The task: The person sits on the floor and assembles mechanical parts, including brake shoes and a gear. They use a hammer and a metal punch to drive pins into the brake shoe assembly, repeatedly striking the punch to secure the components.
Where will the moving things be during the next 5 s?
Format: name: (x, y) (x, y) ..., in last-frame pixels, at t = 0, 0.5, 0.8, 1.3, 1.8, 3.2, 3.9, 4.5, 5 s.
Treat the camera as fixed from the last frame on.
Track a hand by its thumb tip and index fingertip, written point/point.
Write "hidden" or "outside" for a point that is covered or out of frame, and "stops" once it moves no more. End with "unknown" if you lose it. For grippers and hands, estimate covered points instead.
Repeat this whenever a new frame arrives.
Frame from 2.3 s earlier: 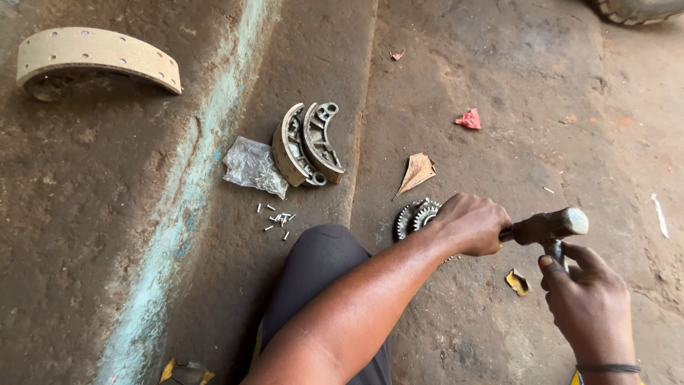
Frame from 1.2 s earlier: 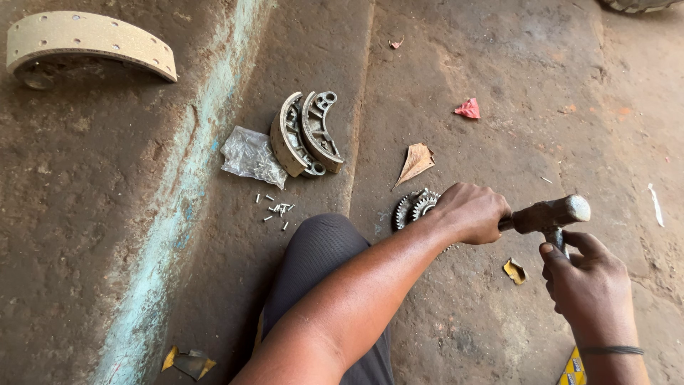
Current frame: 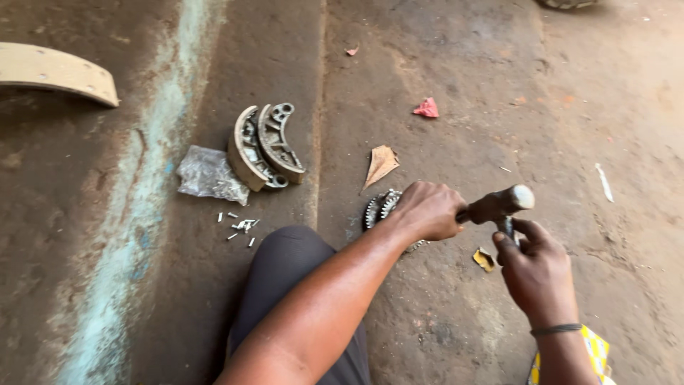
steel hammer: (503, 217) (520, 212) outside (484, 268) (442, 270) hidden (463, 328) stops
metal punch rod: (461, 216) (461, 215) (460, 214) (442, 203) (413, 194) (426, 317) stops
brake shoe with worn tan lining: hidden hidden hidden hidden hidden (426, 234) (276, 170) (206, 178) (202, 143)
left hand: (457, 226)/(457, 219) (456, 225)/(458, 218) (458, 224)/(458, 219) (447, 212)/(439, 204) (417, 179)/(409, 178) (405, 204)/(426, 212) (267, 143)/(271, 145) (219, 159)/(176, 152) (224, 141)/(201, 137)
right hand: (500, 235)/(510, 224) (511, 231)/(521, 217) (612, 249)/(641, 218) (474, 273)/(484, 270) (438, 277)/(445, 268) (438, 261)/(415, 255) (416, 228)/(411, 222) (484, 240)/(476, 207) (509, 329)/(498, 282)

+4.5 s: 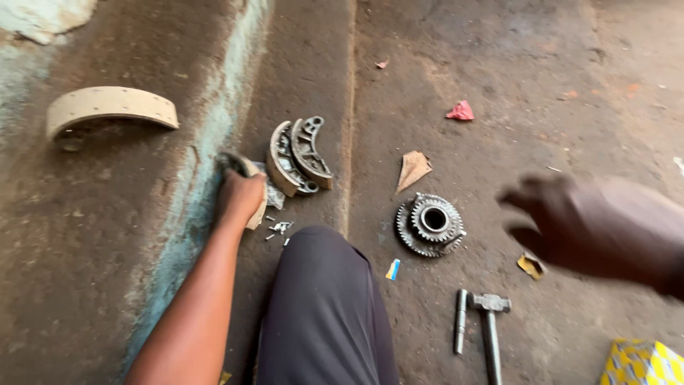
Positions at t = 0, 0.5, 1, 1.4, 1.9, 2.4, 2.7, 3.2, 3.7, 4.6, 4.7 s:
brake shoe with worn tan lining: (250, 188) (246, 158) (244, 173) stops
brake shoe with pale beige lining: (111, 108) (111, 108) (125, 103) (198, 82) (448, 243) (448, 255) (446, 247) (441, 257) (441, 258) (437, 253) (443, 242)
left hand: (261, 172)/(227, 168) (265, 156)/(247, 154) (135, 133)/(120, 74) (191, 119)/(176, 74) (459, 249)/(419, 226) (449, 240)/(437, 237) (437, 235)/(442, 237) (409, 234)/(405, 237) (406, 235)/(396, 241) (443, 242)/(415, 244) (439, 248)/(424, 248)
right hand: (514, 237)/(506, 205) (561, 340)/(546, 289) (575, 349)/(561, 306) (597, 375)/(575, 321) (581, 348)/(576, 313) (480, 265)/(481, 284) (469, 249)/(460, 252) (456, 261)/(468, 245) (455, 263)/(458, 253) (430, 261)/(427, 254) (434, 253)/(432, 246)

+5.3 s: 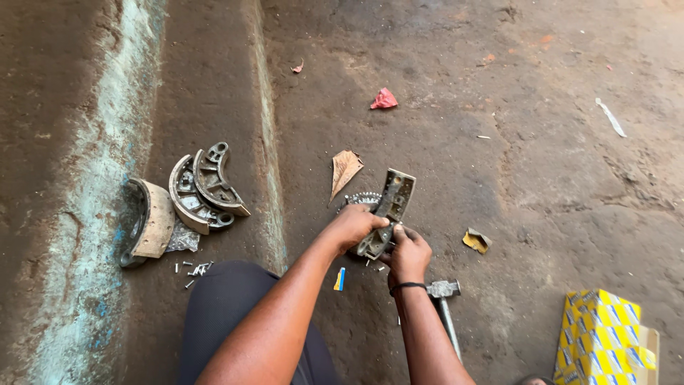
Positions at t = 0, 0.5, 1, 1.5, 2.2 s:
brake shoe with pale beige lining: (386, 214) (389, 218) (396, 219) (400, 219) (402, 215)
left hand: (384, 221)/(385, 221) (386, 223)/(379, 226) (392, 226)/(388, 212) (390, 223)/(394, 210) (386, 220)/(404, 198)
right hand: (399, 226)/(393, 225) (397, 232)/(393, 230) (400, 235)/(397, 228) (399, 233)/(395, 231) (418, 306)/(429, 307)

